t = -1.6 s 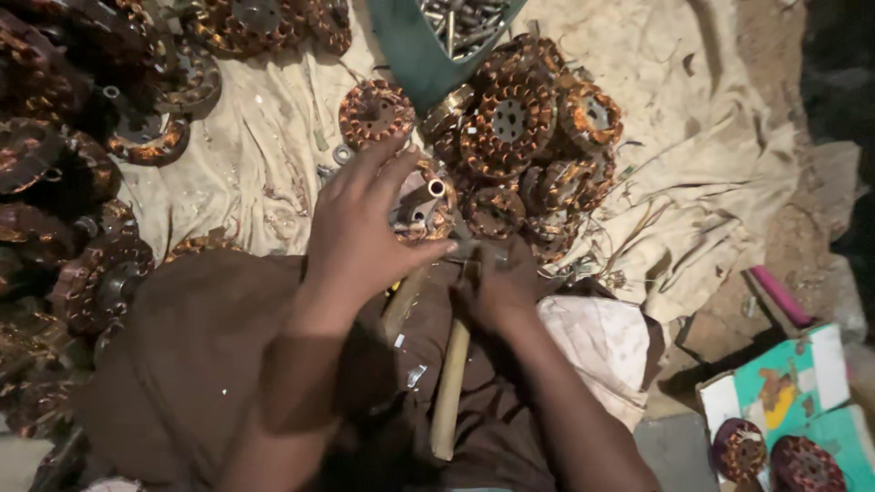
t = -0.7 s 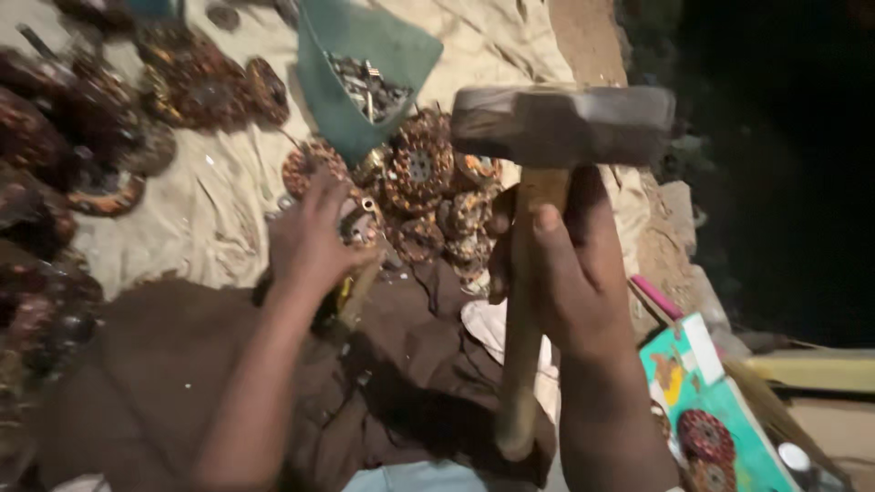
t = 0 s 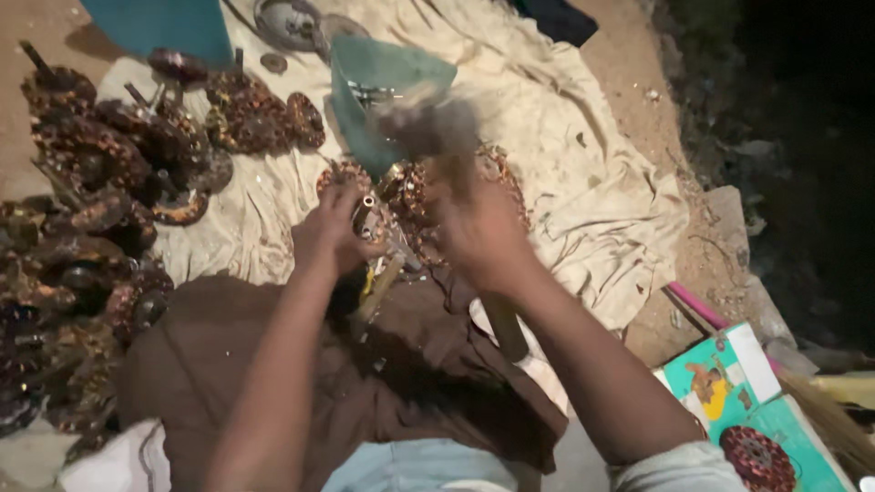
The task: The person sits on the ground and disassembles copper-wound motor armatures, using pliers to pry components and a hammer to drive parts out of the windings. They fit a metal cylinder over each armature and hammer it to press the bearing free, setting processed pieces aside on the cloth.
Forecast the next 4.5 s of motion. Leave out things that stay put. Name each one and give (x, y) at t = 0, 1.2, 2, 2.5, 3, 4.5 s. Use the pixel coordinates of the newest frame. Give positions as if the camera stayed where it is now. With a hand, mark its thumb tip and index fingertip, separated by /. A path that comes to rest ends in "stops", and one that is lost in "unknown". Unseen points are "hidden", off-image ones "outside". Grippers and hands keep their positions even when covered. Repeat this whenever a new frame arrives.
wooden-handled hammer: (465, 212) (473, 240) (469, 262) (443, 263) (472, 217) (538, 192)
copper-wound armature with shaft: (361, 223) (359, 223) (363, 233) (367, 239) (366, 227) (364, 220)
right hand: (433, 178)/(445, 145) (440, 216)/(446, 179) (420, 228)/(432, 174) (391, 212)/(411, 164) (424, 208)/(436, 157) (534, 159)/(528, 131)

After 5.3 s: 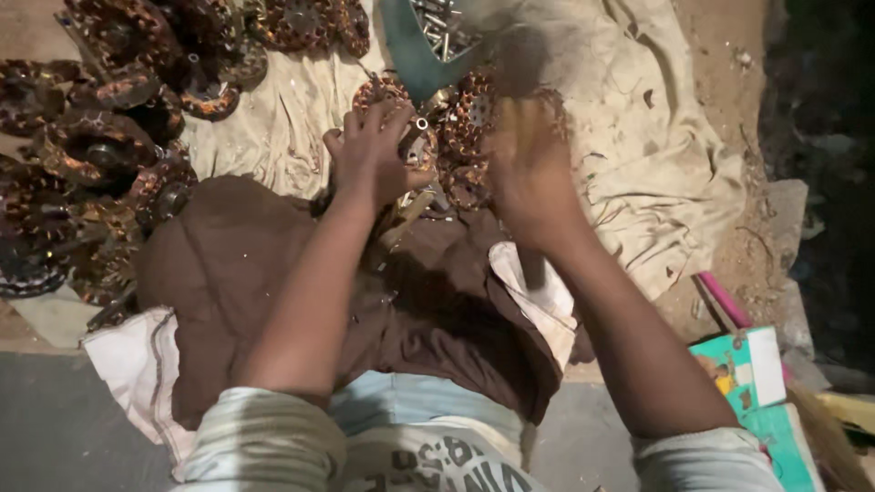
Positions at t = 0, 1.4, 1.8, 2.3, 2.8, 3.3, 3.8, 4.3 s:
wooden-handled hammer: (526, 144) (687, 183) (497, 196) (584, 157) (690, 168) (704, 196) (706, 233) (657, 210)
left hand: (428, 184)/(408, 110) (435, 183)/(418, 109) (416, 173)/(418, 108) (450, 190)/(421, 110) (439, 184)/(417, 113) (440, 185)/(418, 112) (440, 183)/(419, 110) (447, 186)/(428, 111)
right hand: (478, 110)/(500, 77) (684, 147)/(669, 142) (485, 167)/(497, 131) (543, 147)/(546, 123) (791, 134)/(669, 100) (723, 125)/(671, 124) (830, 133)/(764, 119) (676, 190)/(669, 162)

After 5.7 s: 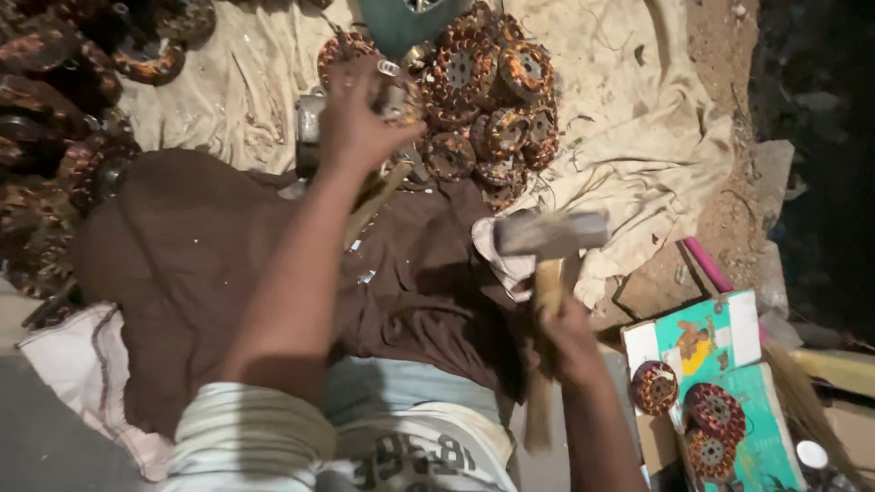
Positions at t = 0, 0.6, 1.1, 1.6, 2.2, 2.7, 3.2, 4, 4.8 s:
wooden-handled hammer: (547, 307) (524, 341) (371, 266) stops
copper-wound armature with shaft: (383, 98) (286, 126) (323, 139) (326, 137) (322, 138) (326, 140) (326, 141) (328, 134) (238, 114)
short metal cylinder: hidden (346, 128) (373, 160) (444, 271) (398, 191) stops
left hand: (417, 128)/(378, 64) (241, 125)/(299, 98) (265, 132)/(349, 115) (267, 131)/(353, 103) (263, 140)/(350, 115) (270, 141)/(356, 116) (271, 138)/(357, 124) (370, 163)/(316, 108) (166, 116)/(259, 81)
right hand: (543, 304)/(526, 287) (506, 332)/(509, 320) (377, 227)/(450, 147) (492, 272)/(496, 266) (448, 296)/(461, 287) (440, 295)/(450, 284) (438, 295)/(446, 287) (435, 295)/(444, 287) (295, 167)/(288, 120)

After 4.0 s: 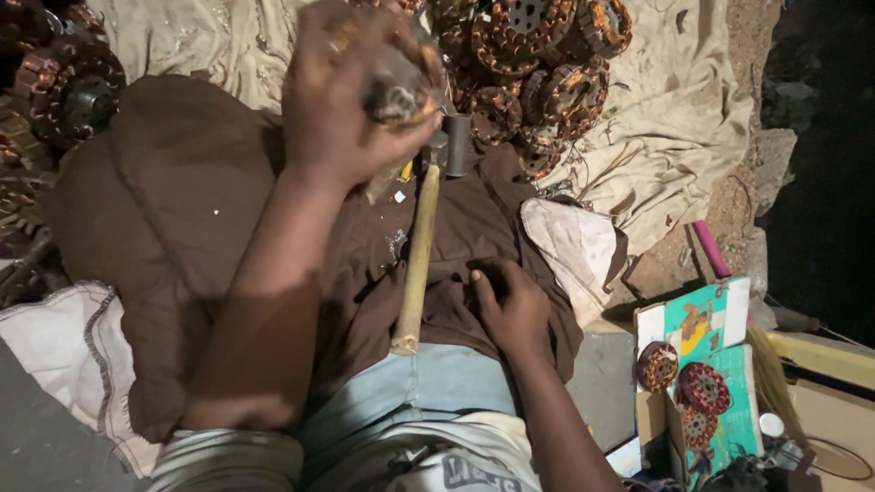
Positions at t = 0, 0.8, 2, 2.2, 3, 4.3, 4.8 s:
copper-wound armature with shaft: (387, 71) (276, 30) (390, 101) (387, 95) (369, 57) (389, 58) (361, 73)
long metal cylinder: hidden hidden (452, 221) (449, 215) (489, 94) (483, 119) (448, 98)
left hand: (430, 114)/(381, 34) (175, 20)/outside (345, 114)/(425, 43) (335, 107)/(422, 44) (290, 49)/outside (351, 65)/(400, 24) (311, 49)/(408, 38)
right hand: (476, 272)/(483, 263) (316, 109)/(312, 47) (499, 184)/(443, 191) (490, 170)/(420, 200) (591, 115)/(546, 87) (455, 141)/(513, 103) (443, 137)/(500, 76)

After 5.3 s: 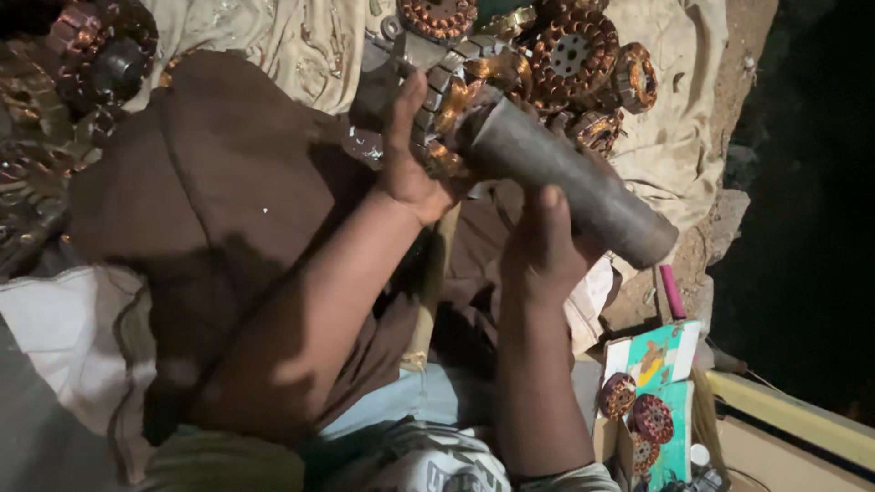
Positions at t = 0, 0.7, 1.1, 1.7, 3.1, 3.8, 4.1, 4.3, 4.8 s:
wooden-handled hammer: (437, 260) (437, 260) (437, 260) (437, 260) (437, 260) (437, 260) (437, 260) (469, 253) outside
copper-wound armature with shaft: (458, 107) (419, 75) (287, 12) (356, 33) (512, 118) (499, 82) (489, 82) (488, 70) (491, 64)
long metal cylinder: (571, 184) (526, 151) (356, 110) (356, 110) (356, 110) (356, 110) (356, 110) (356, 110) hidden
left hand: (403, 86)/(483, 87) (338, 6)/(460, 33) (181, 17)/outside outside/(386, 2) (525, 189)/(544, 69) (514, 154)/(504, 57) (495, 146)/(495, 37) (504, 127)/outside (502, 121)/outside
right hand: (567, 192)/(583, 146) (447, 192)/(501, 141) (508, 165)/(512, 130) (465, 197)/(497, 156) (441, 159)/(463, 114) (491, 146)/(517, 87) (413, 219)/(457, 188) (438, 204)/(444, 186) outside

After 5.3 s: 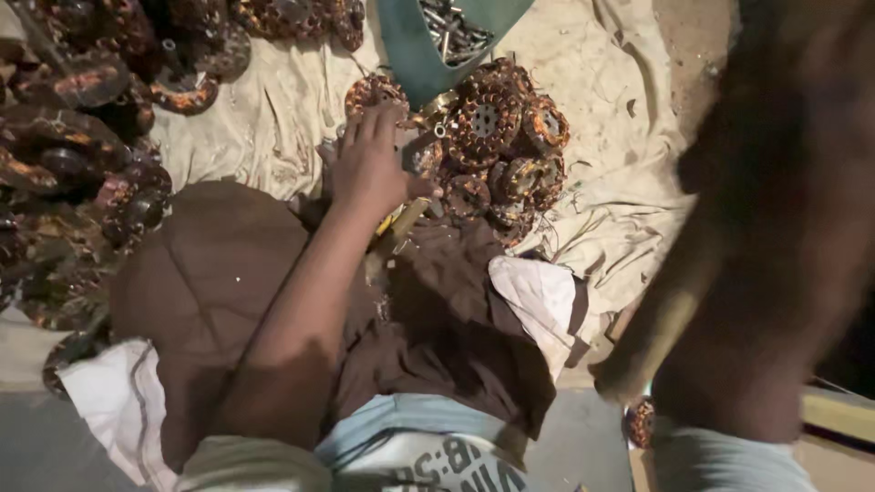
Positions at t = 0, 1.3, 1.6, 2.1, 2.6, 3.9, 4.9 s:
wooden-handled hammer: (711, 219) outside (599, 268) (567, 239) (583, 267) (552, 258) (492, 240)
copper-wound armature with shaft: (407, 154) (400, 155) (395, 145) (399, 152) (401, 159) (399, 152) (386, 154)
left hand: (432, 188)/(392, 101) (423, 189)/(379, 107) (410, 182)/(394, 109) (403, 187)/(385, 114) (395, 149)/(381, 92) (392, 159)/(386, 92) (409, 181)/(379, 100)
right hand: (724, 144)/(773, 82) (757, 122)/(847, 50) (500, 170)/(526, 106) (502, 174)/(514, 127) (483, 172)/(527, 92) (541, 205)/(534, 165) (485, 193)/(488, 152)

